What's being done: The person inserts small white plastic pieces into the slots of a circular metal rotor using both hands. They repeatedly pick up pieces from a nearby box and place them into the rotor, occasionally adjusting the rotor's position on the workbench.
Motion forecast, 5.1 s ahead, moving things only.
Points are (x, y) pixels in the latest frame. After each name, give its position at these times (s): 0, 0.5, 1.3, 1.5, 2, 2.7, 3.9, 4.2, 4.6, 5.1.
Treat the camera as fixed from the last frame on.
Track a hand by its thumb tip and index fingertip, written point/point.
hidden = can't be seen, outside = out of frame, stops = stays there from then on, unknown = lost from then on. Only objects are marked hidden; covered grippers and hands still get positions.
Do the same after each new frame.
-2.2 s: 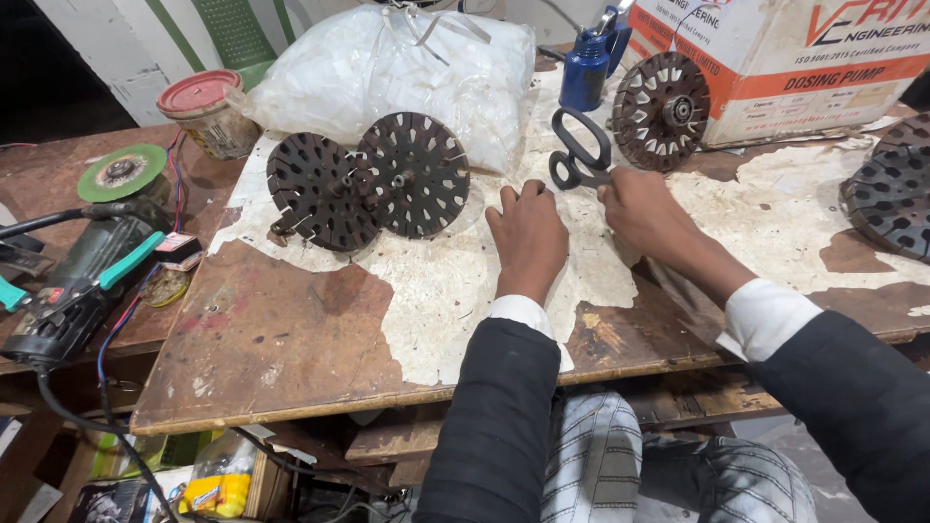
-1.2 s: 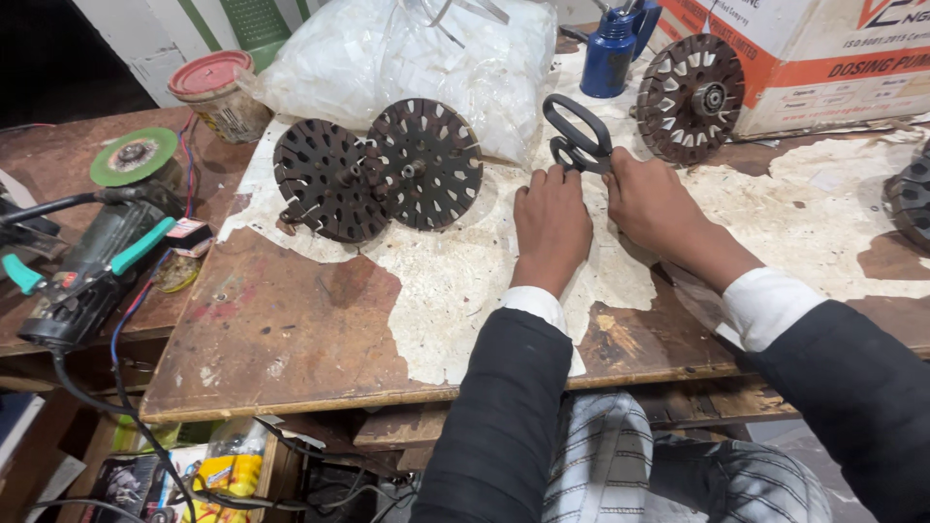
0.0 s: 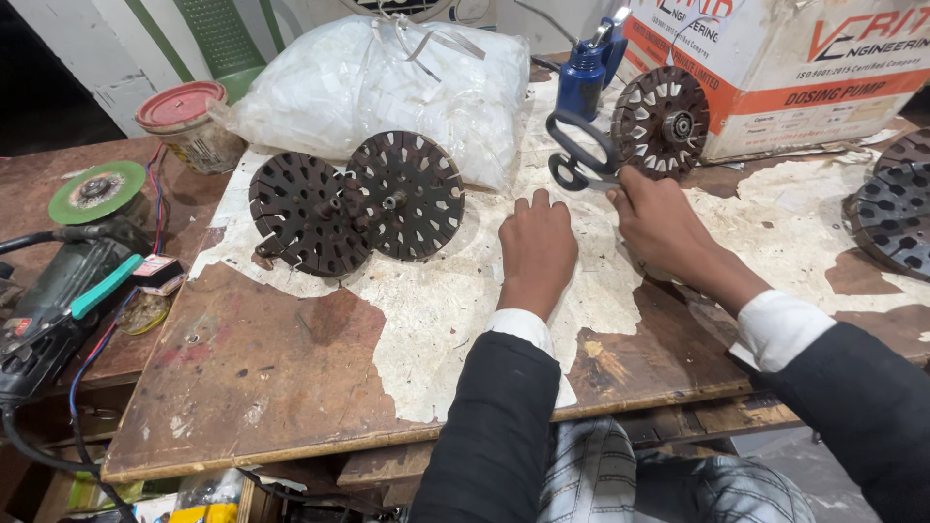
large black-handled scissors: (616, 187) (596, 201) (588, 202) stops
small white plastic piece: hidden hidden (549, 220) (548, 219) (551, 193) (556, 189) (558, 204) (557, 207) (557, 212) (557, 217)
left hand: (558, 226)/(557, 226) (538, 224)/(532, 200) (546, 223)/(538, 188) (542, 224)/(538, 194) (550, 198)/(544, 187) (552, 190)/(551, 187) (553, 203)/(547, 201) (553, 212)/(546, 207) (546, 216)/(543, 212) (548, 216)/(544, 216)
right hand: (607, 187)/(622, 192) (598, 199)/(617, 186) (552, 223)/(549, 208) (556, 222)/(554, 208) (573, 199)/(563, 188) (572, 191)/(562, 180) (563, 203)/(563, 196) (563, 209)/(567, 201) (557, 209)/(568, 209) (561, 207)/(569, 211)

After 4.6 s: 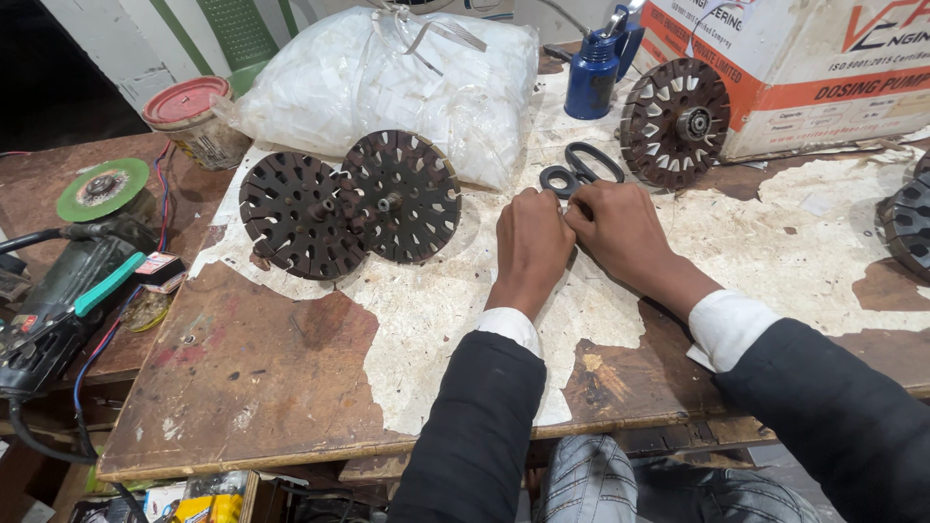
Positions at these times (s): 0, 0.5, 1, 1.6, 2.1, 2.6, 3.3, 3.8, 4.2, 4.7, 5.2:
large black-handled scissors: (596, 203) (596, 203) (596, 203) (624, 201) (621, 191) (625, 185) (642, 185) (646, 169) (642, 197) (652, 200) (646, 174)
left hand: (555, 214)/(552, 210) (557, 215)/(552, 214) (554, 208)/(543, 198) (558, 214)/(557, 211) (565, 218)/(552, 208) (543, 215)/(553, 206) (553, 218)/(563, 212) (554, 220)/(562, 221) (582, 233)/(578, 235) stops
right hand: (566, 207)/(577, 207) (569, 206)/(578, 210) (571, 213)/(576, 207) (619, 223)/(656, 212) (603, 206)/(623, 199) (631, 197)/(636, 197) (647, 202)/(663, 204) (652, 197)/(666, 205) (648, 215)/(667, 218) (666, 206)/(678, 212) (649, 196)/(669, 197)

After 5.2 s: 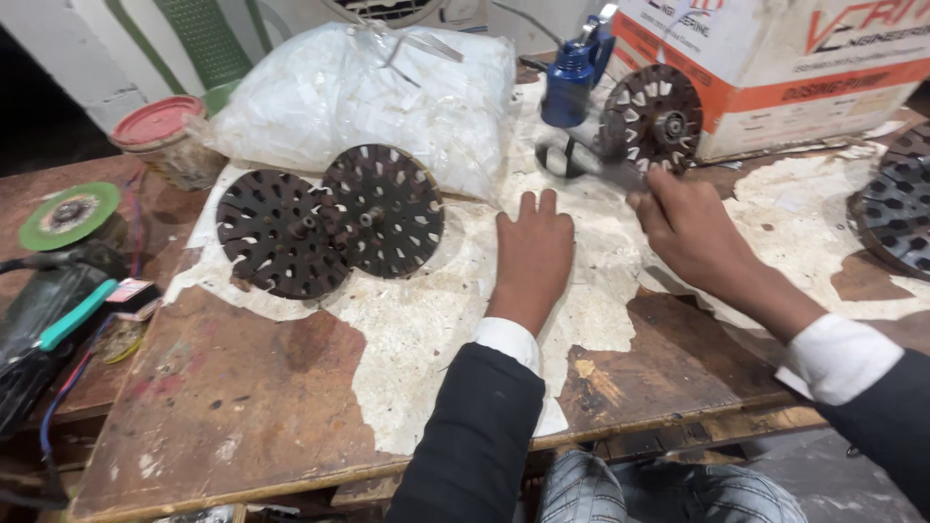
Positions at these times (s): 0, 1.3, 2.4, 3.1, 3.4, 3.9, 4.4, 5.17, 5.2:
large black-handled scissors: (625, 177) (615, 208) (622, 199) (632, 188) (617, 205) (611, 203) (644, 154) (632, 190) (636, 177)
left hand: (561, 238)/(558, 239) (564, 238)/(562, 240) (541, 229)/(548, 221) (551, 231)/(551, 224) (553, 231)/(555, 215) (554, 231)/(556, 218) (556, 236)/(555, 232) (561, 242)/(559, 234) (562, 244)/(559, 235)
right hand: (629, 199)/(649, 199) (626, 224)/(639, 220) (631, 211)/(648, 212) (635, 209)/(658, 212) (626, 210)/(647, 209) (615, 214)/(636, 214) (640, 194)/(652, 180) (644, 199)/(665, 207) (648, 195)/(670, 204)

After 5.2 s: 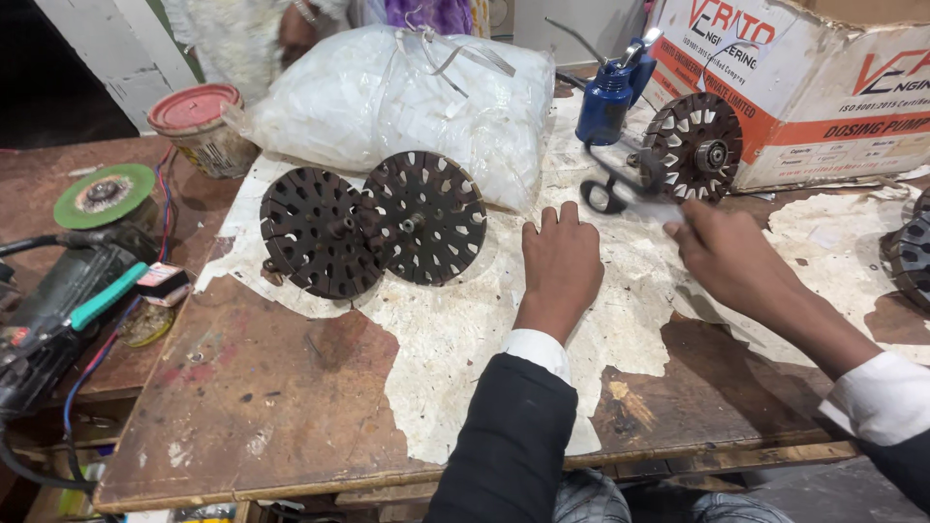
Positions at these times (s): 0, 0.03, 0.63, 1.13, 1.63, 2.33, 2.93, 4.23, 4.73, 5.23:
large black-handled scissors: (661, 212) (666, 200) (688, 179) (653, 213) (616, 217) (626, 231) stops
small white plastic piece: hidden hidden hidden hidden hidden (599, 235) (614, 219) (612, 209) (628, 209) (609, 219)
left hand: (584, 258)/(583, 250) (585, 260)/(582, 251) (588, 250)/(588, 244) (585, 241)/(583, 223) (603, 240)/(582, 215) (591, 234)/(581, 220) (605, 215)/(600, 214) (603, 200)/(601, 194) (619, 199)/(624, 192) (596, 213)/(604, 206)
right hand: (674, 223)/(694, 232) (678, 219)/(699, 230) (689, 213)/(708, 225) (664, 226)/(686, 228) (621, 233)/(624, 174) (608, 249)/(606, 231) (617, 229)/(618, 202) (624, 213)/(616, 195) (643, 203)/(641, 203) (617, 225)/(615, 199)

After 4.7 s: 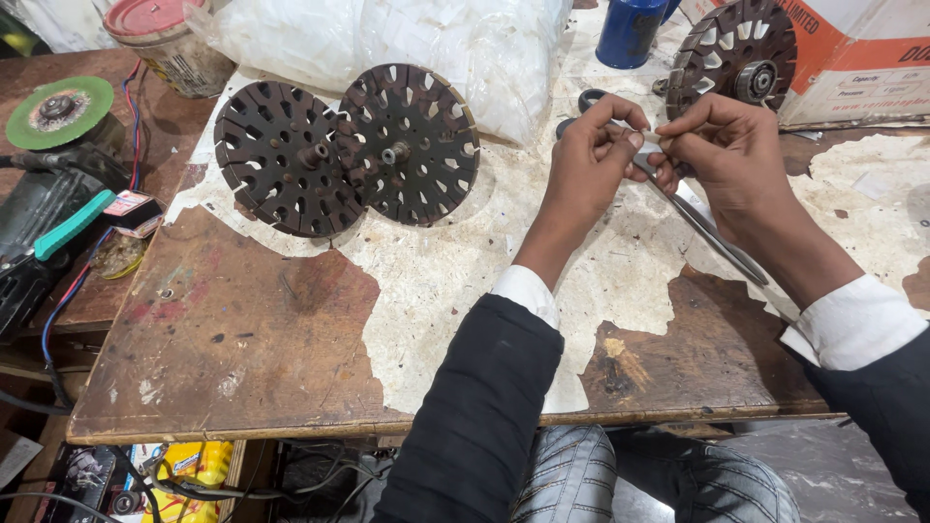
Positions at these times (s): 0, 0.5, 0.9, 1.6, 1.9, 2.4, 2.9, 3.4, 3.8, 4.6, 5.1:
small white plastic piece: (650, 145) (627, 157) (624, 155) (637, 150) (685, 121) (696, 113) (700, 60) hidden hidden (656, 63) (656, 77)
slotted metal rotor with white inserts: (732, 73) (732, 73) (732, 73) (732, 73) (732, 73) (713, 86) (677, 92) (687, 92) (669, 93) (662, 103) (676, 109)
left hand: (641, 134)/(648, 125) (613, 150)/(623, 142) (615, 150)/(617, 145) (625, 135)/(632, 133) (616, 105)/(609, 88) (656, 106)/(642, 93) (622, 108)/(606, 71) (628, 118)/(615, 83) (624, 139)/(602, 114) (643, 57)/(646, 65) (650, 68)/(654, 73)
right hand: (668, 138)/(666, 139) (635, 165)/(635, 134) (630, 176)/(633, 149) (649, 147)/(649, 142) (692, 120)/(692, 120) (708, 116)/(710, 111) (718, 47)/(710, 52) (728, 54)/(723, 59) (687, 44)/(699, 41) (669, 54)/(675, 55) (669, 67)/(674, 59)

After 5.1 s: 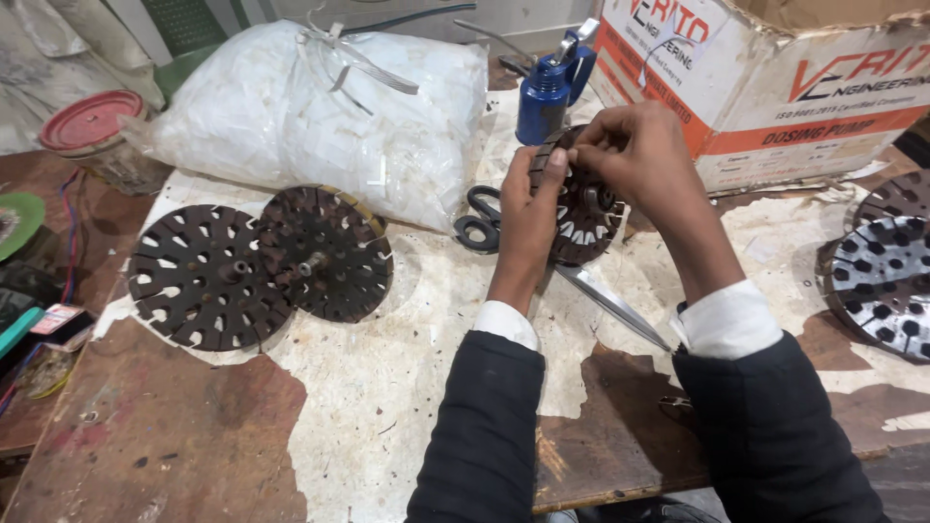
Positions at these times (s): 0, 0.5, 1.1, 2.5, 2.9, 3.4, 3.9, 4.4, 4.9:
left hand: (559, 151)/(566, 152) (549, 150)/(558, 150) (562, 149)/(547, 155) (568, 157)/(537, 154) (567, 155)/(538, 151) (540, 124)/(544, 157) (537, 127)/(545, 176) (540, 123)/(545, 181) (536, 126)/(549, 174)
right hand: (578, 147)/(583, 139) (562, 149)/(574, 151) (581, 151)/(563, 133) (590, 141)/(564, 134) (588, 145)/(563, 139) (585, 142)/(565, 136) (573, 155)/(560, 140) (567, 166)/(563, 138) (572, 159)/(563, 136)

